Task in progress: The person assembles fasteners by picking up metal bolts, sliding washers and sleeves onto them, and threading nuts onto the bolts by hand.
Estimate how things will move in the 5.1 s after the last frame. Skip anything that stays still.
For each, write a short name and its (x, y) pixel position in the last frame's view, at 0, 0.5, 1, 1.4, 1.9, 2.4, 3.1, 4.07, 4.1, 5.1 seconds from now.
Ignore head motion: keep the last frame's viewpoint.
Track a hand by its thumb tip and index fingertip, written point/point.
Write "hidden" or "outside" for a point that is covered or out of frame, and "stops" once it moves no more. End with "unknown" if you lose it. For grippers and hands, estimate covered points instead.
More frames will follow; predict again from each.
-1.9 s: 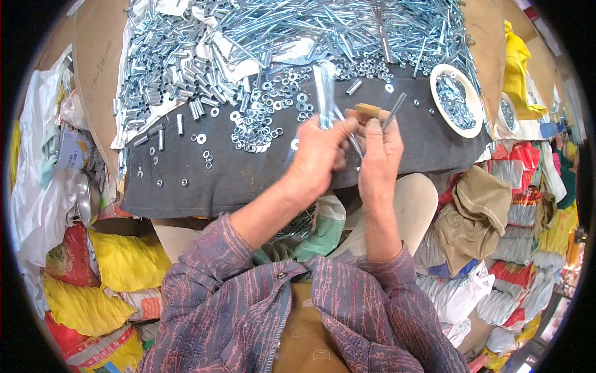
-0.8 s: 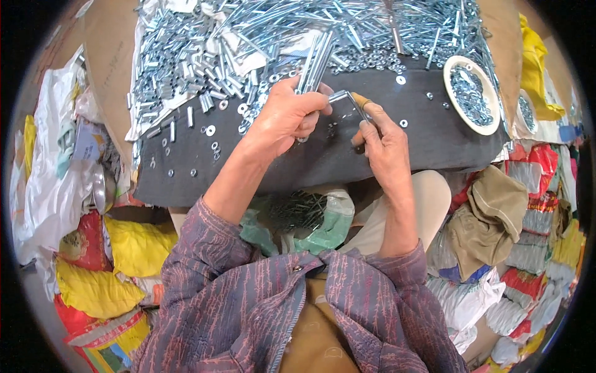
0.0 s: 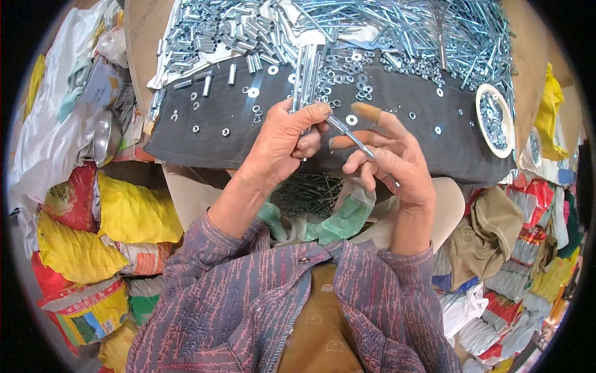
bunch of long steel bolts: (305, 89) (321, 131) (294, 141) (294, 149) (280, 146) (298, 150) (291, 152) (296, 146) (296, 147) (294, 156)
long steel bolt: (365, 151) hidden hidden hidden (307, 139) (326, 153) (319, 172) (332, 156) (331, 155) (328, 163)
left hand: (325, 108)/(324, 112) (337, 139)/(346, 142) (312, 145)/(315, 133) (305, 162)/(316, 140) (296, 169)/(305, 163) (311, 179)/(312, 173) (315, 187)/(312, 180) (318, 179)/(317, 172) (318, 178)/(317, 172) (312, 186)/(311, 182)
right hand: (369, 147)/(354, 113) (344, 141)/(349, 114) (331, 147)/(330, 124) (355, 122)/(360, 113) (346, 102)/(347, 97) (350, 107)/(351, 112) (369, 138)/(367, 123) (446, 85)/(449, 79) (446, 85)/(450, 80) (424, 97)/(422, 93)

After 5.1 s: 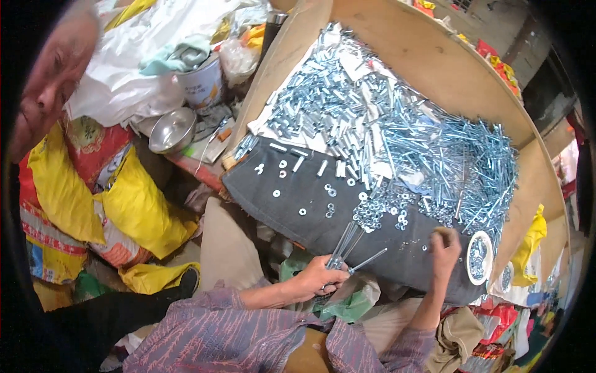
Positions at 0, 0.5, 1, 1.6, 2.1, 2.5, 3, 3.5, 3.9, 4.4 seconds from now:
bunch of long steel bolts: (342, 250) (347, 255) (348, 257) (337, 249) (344, 245) (342, 241) (342, 240) (343, 241) (353, 258) (354, 253)
long steel bolt: (364, 263) (368, 273) (368, 275) (370, 266) (374, 267) (375, 265) (376, 262) (378, 270) (372, 267) hidden
short steel sleeve: hidden hidden (356, 280) (349, 269) (353, 269) (354, 267) (355, 266) (357, 269) (354, 269) hidden
small hex nut: hidden (389, 265) (377, 266) (362, 267) (366, 268) (371, 266) (370, 264) (368, 270) hidden hidden
left hand: (347, 275)/(345, 272) (348, 283)/(346, 278) (349, 284)/(347, 282) (343, 272)/(340, 271) (347, 272)/(344, 272) (346, 269)/(343, 269) (347, 267)/(345, 267) (349, 269)/(347, 269) (346, 271)/(342, 264) (353, 275)/(356, 260)
right hand: (436, 235)/(436, 232) (394, 262)/(394, 258) (371, 275)/(372, 268) (366, 265)/(366, 265) (368, 267)/(367, 264) (371, 265)/(371, 258) (393, 258)/(385, 250) (376, 269)/(372, 262) (372, 262)/(365, 267) (406, 225)/(409, 218)

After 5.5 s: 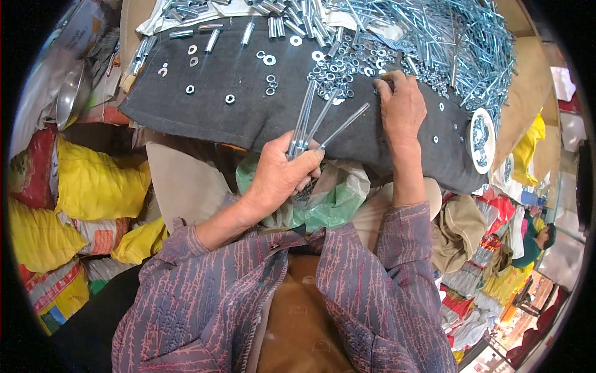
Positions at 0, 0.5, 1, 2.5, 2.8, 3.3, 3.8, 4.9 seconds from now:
bunch of long steel bolts: (305, 126) (306, 128) (319, 136) (317, 135) (313, 133) (303, 124) (301, 124) (289, 119)
long steel bolt with sleeve: (341, 129) (341, 132) (348, 145) (350, 151) (368, 149) (357, 144) (353, 141) (350, 173)
left hand: (321, 153)/(317, 151) (321, 155)/(317, 153) (323, 163)/(317, 159) (328, 169)/(323, 169) (324, 162)/(324, 163) (315, 158)/(314, 157) (312, 158)/(311, 157) (305, 151)/(309, 132)
right hand: (381, 81)/(389, 80) (400, 94)/(403, 91) (388, 127)/(385, 117) (349, 149)/(349, 146) (372, 148)/(370, 140) (374, 148)/(366, 135) (378, 143)/(357, 134) (336, 177)/(334, 174)

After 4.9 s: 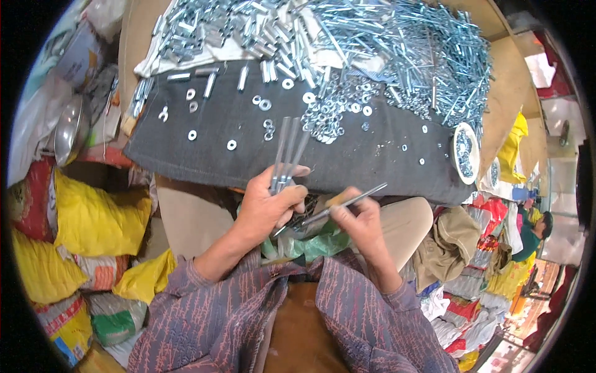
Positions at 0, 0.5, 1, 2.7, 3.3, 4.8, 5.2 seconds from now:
bunch of long steel bolts: (286, 160) (287, 161) (272, 156) (259, 133) (261, 132) (267, 150) (279, 151)
long steel bolt with sleeve: hidden (309, 158) (302, 155) (286, 134) (284, 131) (296, 152) (305, 158)
white plate of washers: (466, 153) (466, 153) (466, 153) (461, 167) stops
left hand: (303, 190)/(304, 171) (302, 183)/(313, 183) (293, 181)/(296, 176) (280, 158)/(280, 158) (277, 153)/(275, 153) (286, 168)/(291, 172) (295, 172)/(297, 176)
right hand: (332, 209)/(330, 206) (331, 149)/(337, 125) (343, 127)/(339, 110) (459, 188)/(461, 185) (498, 149)/(500, 146) (358, 43)/(364, 19) (349, 48)/(353, 27)

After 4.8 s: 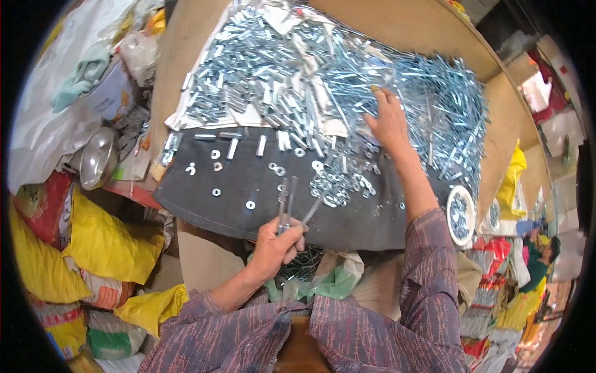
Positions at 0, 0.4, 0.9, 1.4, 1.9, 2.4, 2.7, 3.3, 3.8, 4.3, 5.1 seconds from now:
bunch of long steel bolts: (286, 210) (296, 211) (287, 206) (298, 220) (300, 219) (313, 230) (317, 234) (317, 233) (311, 228) (311, 230) (317, 238)
long steel bolt with sleeve: (310, 214) (318, 219) (316, 206) (326, 221) (328, 221) (340, 234) (341, 241) (341, 248) (343, 238) (342, 238) (343, 251)
small hex nut: hidden hidden hidden hidden hidden hidden hidden hidden hidden (364, 225) (333, 256)
left hand: (301, 227)/(305, 230) (308, 231)/(310, 234) (302, 225)/(307, 228) (312, 240)/(313, 243) (315, 240)/(316, 240) (322, 249)/(322, 250) (324, 253)/(323, 252) (321, 257)/(321, 258) (320, 254)/(319, 254) (320, 254)/(319, 252) (323, 263)/(321, 264)
right hand: (369, 112)/(374, 89) (361, 115)/(365, 94) (359, 191)/(360, 175) (382, 205)/(384, 193) (361, 191)/(366, 188) (368, 215)/(368, 212) (369, 225)/(370, 219) (371, 238)/(369, 231) (387, 201)/(387, 188) (367, 227)/(362, 220) (337, 256)/(334, 253)

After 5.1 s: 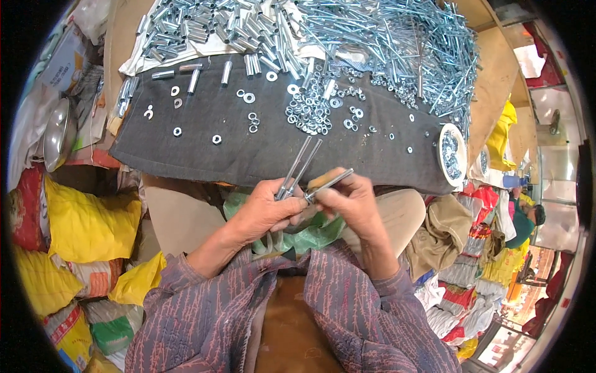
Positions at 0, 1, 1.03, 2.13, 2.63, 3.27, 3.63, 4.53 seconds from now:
bunch of long steel bolts: (294, 173) (268, 163) (272, 164) (291, 178) (287, 181) (288, 180) (285, 179) (275, 178)
small hex nut: (315, 193) (319, 181) (320, 181) (315, 186) (313, 190) hidden hidden hidden
left hand: (305, 202)/(302, 204) (286, 189)/(284, 191) (289, 191)/(287, 192) (294, 196)/(286, 188) (290, 198)/(291, 190) (288, 201)/(297, 192) (284, 197)/(292, 188) (281, 192)/(285, 184)
right hand: (320, 193)/(316, 189) (338, 181)/(335, 163) (342, 177)/(337, 160) (322, 177)/(322, 191) (319, 183)/(319, 195) (348, 120)/(358, 116) (353, 117)/(361, 116) (338, 134)/(340, 128)

